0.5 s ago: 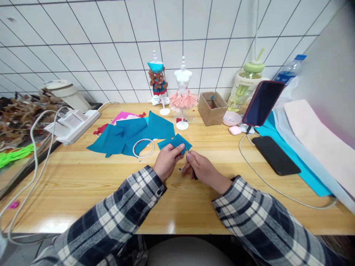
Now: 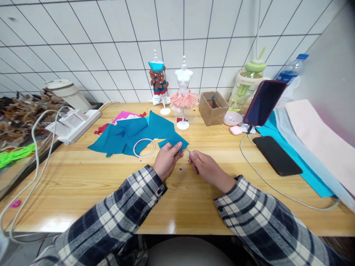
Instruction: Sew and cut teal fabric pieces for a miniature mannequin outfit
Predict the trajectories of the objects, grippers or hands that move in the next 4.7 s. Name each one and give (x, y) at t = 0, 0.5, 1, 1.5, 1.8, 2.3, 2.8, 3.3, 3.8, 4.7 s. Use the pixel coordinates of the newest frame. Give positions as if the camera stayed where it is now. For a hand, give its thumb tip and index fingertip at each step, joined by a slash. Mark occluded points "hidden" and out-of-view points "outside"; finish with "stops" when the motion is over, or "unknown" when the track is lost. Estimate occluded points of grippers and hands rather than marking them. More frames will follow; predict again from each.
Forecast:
black-handled thread snips: (191, 157) (192, 157) (193, 155) (193, 155) (192, 155) (204, 153) stops
right hand: (190, 153)/(191, 164) (192, 152)/(192, 164) (192, 151)/(193, 163) (191, 152)/(195, 163) (191, 153)/(195, 163) (219, 135)/(221, 127) unknown

